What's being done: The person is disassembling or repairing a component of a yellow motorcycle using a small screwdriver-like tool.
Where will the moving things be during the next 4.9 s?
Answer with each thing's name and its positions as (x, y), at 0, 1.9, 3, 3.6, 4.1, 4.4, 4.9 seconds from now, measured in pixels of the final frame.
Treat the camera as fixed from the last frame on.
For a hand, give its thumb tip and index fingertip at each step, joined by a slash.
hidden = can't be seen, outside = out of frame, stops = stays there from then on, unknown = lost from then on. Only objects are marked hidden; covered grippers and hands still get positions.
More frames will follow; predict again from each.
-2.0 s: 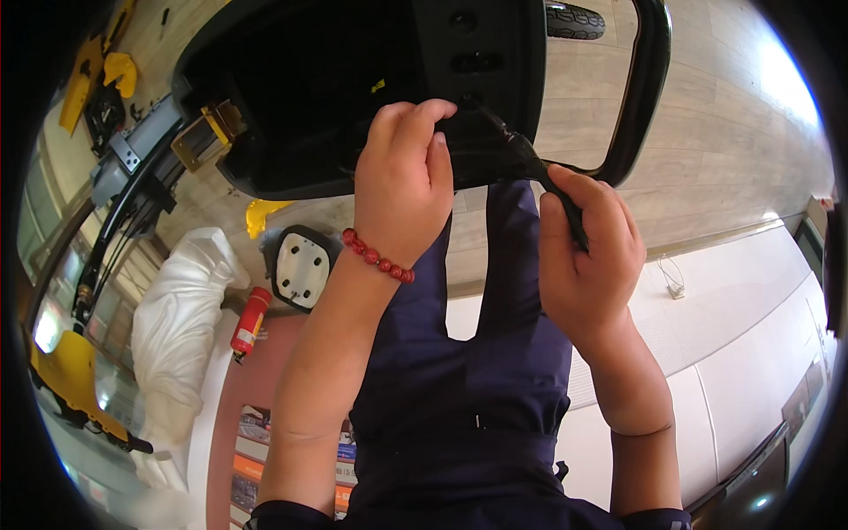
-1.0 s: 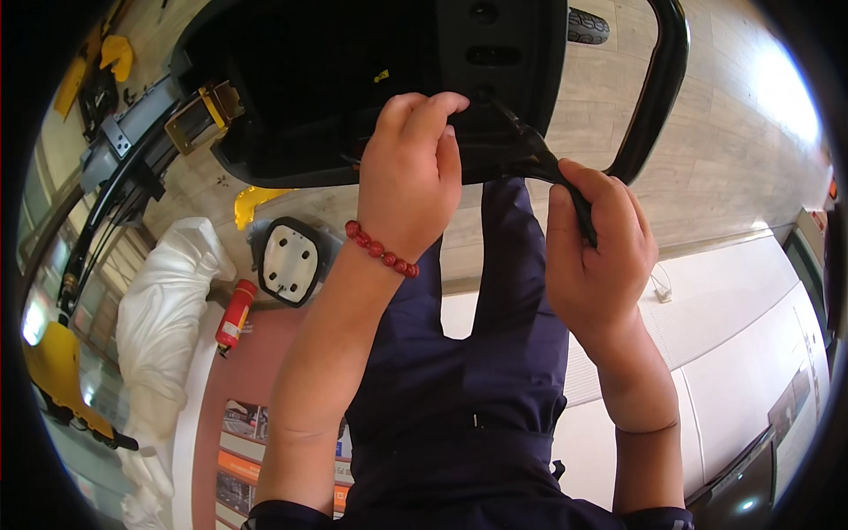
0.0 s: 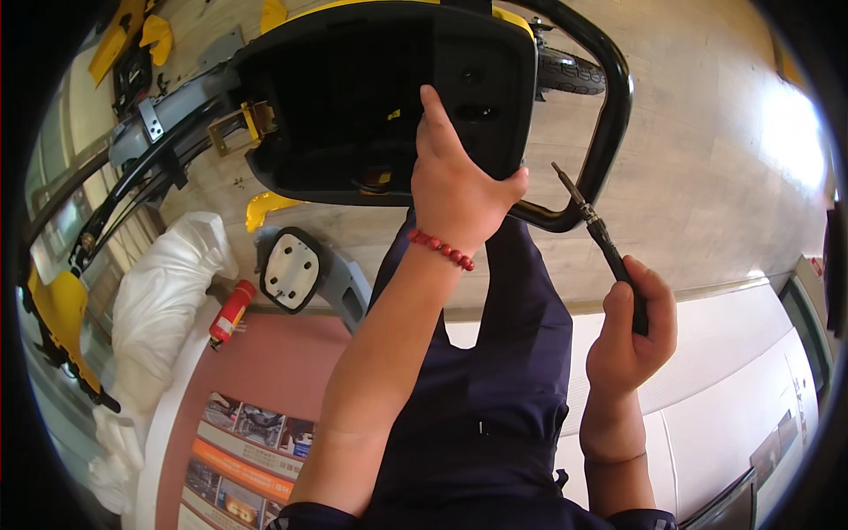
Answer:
black-handled screwdriver tool: (604, 241) (592, 61) (616, 78) (586, 62) (563, 38) (543, 27) (538, 29)
black plastic seat storage bucket: (392, 106) (400, 114) (401, 121) (407, 130) stops
left hand: (516, 174)/(419, 88) (521, 188)/(428, 100) (292, 185)/(278, 182) (283, 196)/(271, 186) (280, 195)/(272, 184) stops
right hand: (620, 286)/(627, 264) (538, 60)/(546, 47) (567, 64)/(574, 42) (521, 101)/(523, 74) (520, 109)/(498, 93) (522, 111)/(502, 96) (513, 113)/(492, 96)

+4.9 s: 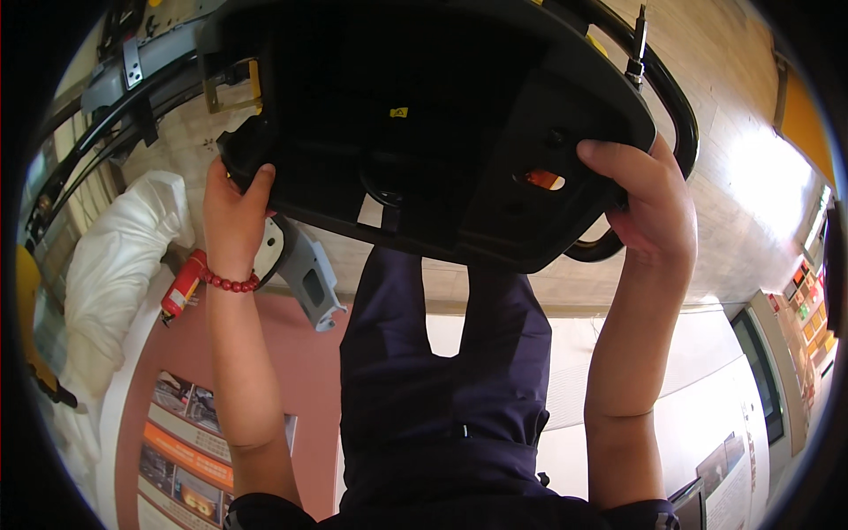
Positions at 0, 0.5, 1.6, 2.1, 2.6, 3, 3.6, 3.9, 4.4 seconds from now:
black-handled screwdriver tool: (635, 73) (629, 70) (643, 84) (644, 87) (639, 88) (636, 85) (630, 84) (631, 89) (624, 86)
black plastic seat storage bucket: (427, 122) (421, 122) (430, 101) (426, 97) (431, 101) (430, 99) (430, 98) (429, 96) (428, 89)
left hand: (267, 164)/(255, 151) (266, 164)/(249, 155) (288, 147)/(266, 150) (296, 144)/(269, 153) (287, 146)/(264, 155) (283, 146)/(262, 154) (451, 132)/(470, 95) (511, 109)/(537, 82) (500, 121)/(533, 93)
right hand: (588, 145)/(562, 116) (587, 138)/(560, 118) (590, 87)/(623, 99) (591, 87)/(615, 102) (585, 93)/(610, 106) (585, 92)/(607, 102) (583, 90)/(600, 96) (583, 93)/(599, 99) (579, 87)/(602, 98)

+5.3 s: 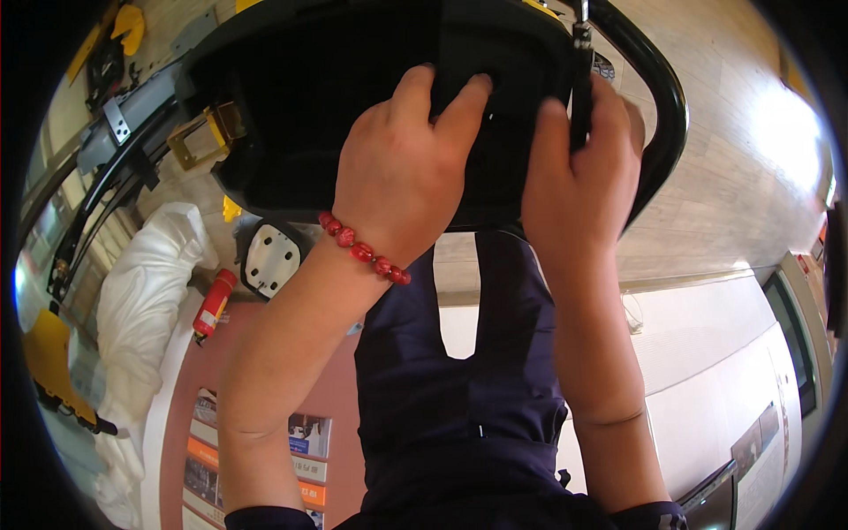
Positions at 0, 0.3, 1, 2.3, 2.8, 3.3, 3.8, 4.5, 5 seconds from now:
black-handled screwdriver tool: (582, 77) (629, 208) (613, 137) (592, 134) (597, 127) (595, 119) (591, 93) (607, 69) (605, 65)
left hand: (443, 130)/(476, 82) (446, 144)/(470, 85) (468, 142)/(470, 76) stops
right hand: (551, 117)/(575, 80) (614, 248)/(620, 202) (637, 178)/(652, 157) (618, 167)/(624, 150) (618, 160)/(629, 142) (621, 157)/(625, 137) (630, 118)/(637, 86) (685, 95)/(654, 72) (693, 98)/(674, 65)

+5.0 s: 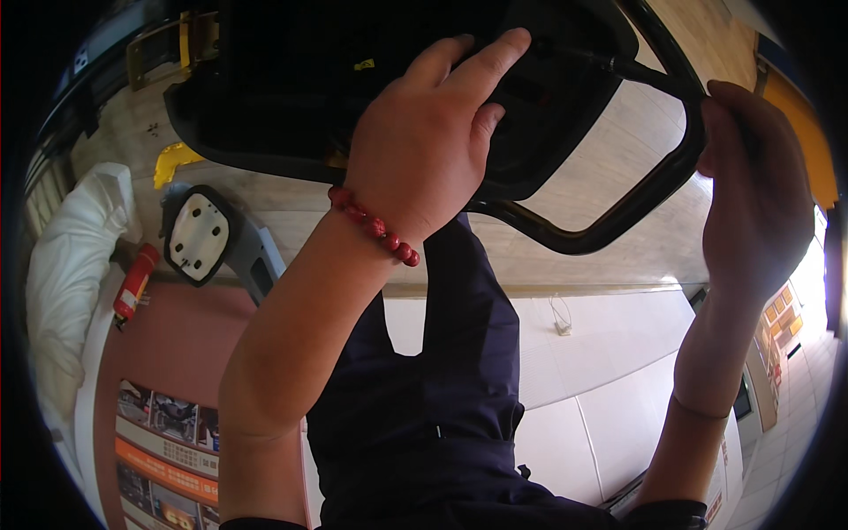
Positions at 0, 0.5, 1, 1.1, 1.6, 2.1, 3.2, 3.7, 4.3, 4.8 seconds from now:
black-handled screwdriver tool: (649, 77) (653, 73) (673, 65) (672, 55) (689, 65) (706, 77) (691, 58) (693, 87) (689, 81) (698, 99)
left hand: (489, 105)/(524, 42) (490, 104)/(523, 42) (594, 57)/(612, 22) (635, 66)/(640, 33) (635, 71)/(638, 47) (659, 69)/(657, 58) (642, 68)/(638, 45) (647, 85)/(641, 58) (641, 71)/(638, 48) (658, 98)/(652, 71)
right hand: (719, 127)/(712, 97) (722, 136)/(703, 68) (727, 143)/(713, 55) (730, 125)/(717, 46) (721, 127)/(713, 59) (724, 143)/(726, 80) (716, 124)/(716, 64) (740, 86)/(720, 65) (729, 134)/(713, 92) (723, 86)/(709, 70)

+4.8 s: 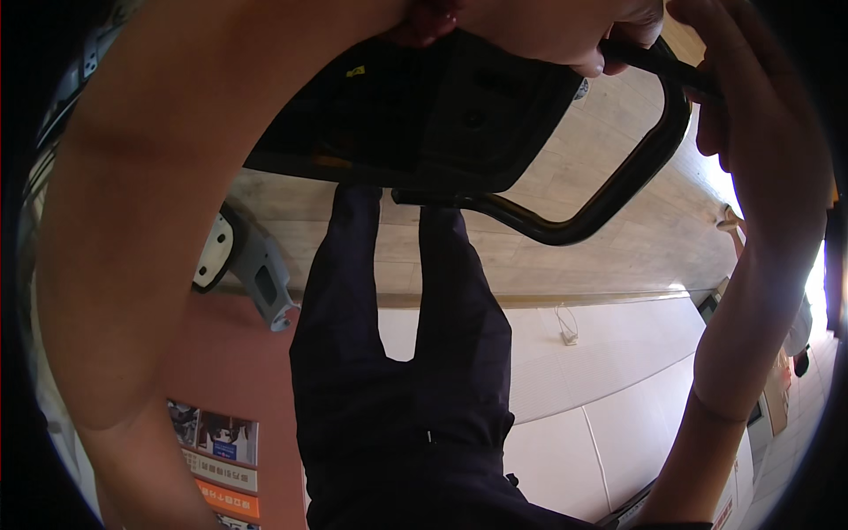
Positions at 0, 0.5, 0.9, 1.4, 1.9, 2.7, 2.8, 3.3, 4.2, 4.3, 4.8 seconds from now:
black-handled screwdriver tool: (652, 62) (615, 31) (630, 57) (658, 98) (657, 172) (653, 242) (649, 247) (644, 236) (526, 246) (564, 214) (608, 151)
black plastic seat storage bucket: (384, 77) (384, 77) (384, 77) (384, 77) (384, 77) (384, 77) (384, 77) (384, 77) (384, 77) (384, 77) (356, 70)
left hand: (596, 62)/(594, 40) (569, 39)/(588, 35) outside (464, 41)/(475, 28) (438, 46)/(474, 35) (418, 53)/(457, 34) (409, 54)/(458, 39) (360, 77)/(396, 51) (524, 273)/(526, 256) (472, 206)/(468, 175) (231, 114)/(189, 89)
right hand: (680, 44)/(669, 36) (675, 64)/(664, 61) (683, 80)/(665, 81) (750, 161)/(711, 144) (739, 235)/(705, 215) (720, 279)/(670, 269) (718, 282)/(667, 271) (708, 277)/(670, 260) (571, 315)/(561, 300) (594, 287)/(573, 281) (555, 174)/(564, 184)

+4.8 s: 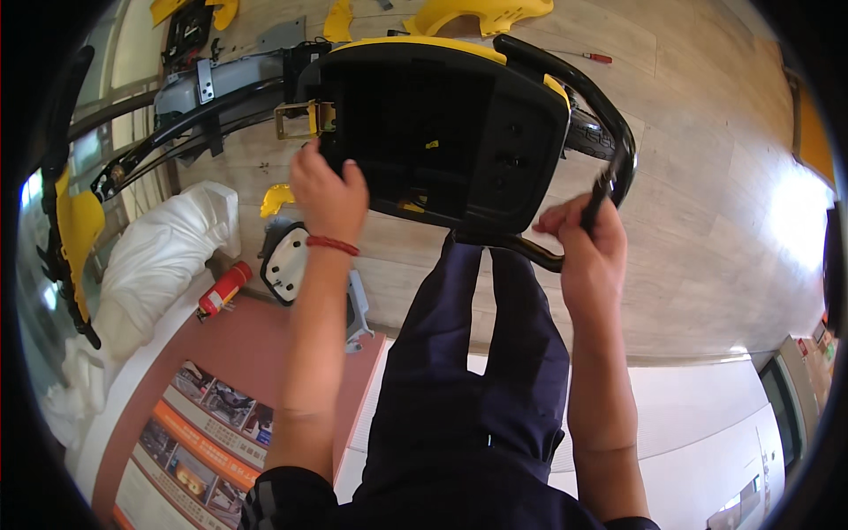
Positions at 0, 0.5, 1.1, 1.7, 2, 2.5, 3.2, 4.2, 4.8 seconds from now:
black-handled screwdriver tool: (598, 196) (575, 140) (663, 211) (652, 155) (637, 163) (628, 157) (619, 147) (607, 142) (611, 144)
black plastic seat storage bucket: (440, 140) (429, 144) (415, 168) (416, 169) (421, 170) (423, 172) (413, 155) (419, 151) (412, 148)
left hand: (352, 162)/(323, 139) (342, 168)/(323, 163) (319, 211)/(302, 191) (312, 207)/(300, 184) (311, 204)/(299, 180) (311, 204)/(302, 180) (491, 196)/(508, 169) (491, 196)/(494, 180) (485, 190)/(488, 181)
right hand: (562, 216)/(568, 222) (549, 161)/(564, 165) (587, 185)/(622, 219) (588, 169)/(600, 154) (569, 188)/(563, 160) (555, 207)/(538, 172) (545, 204)/(527, 158) stops

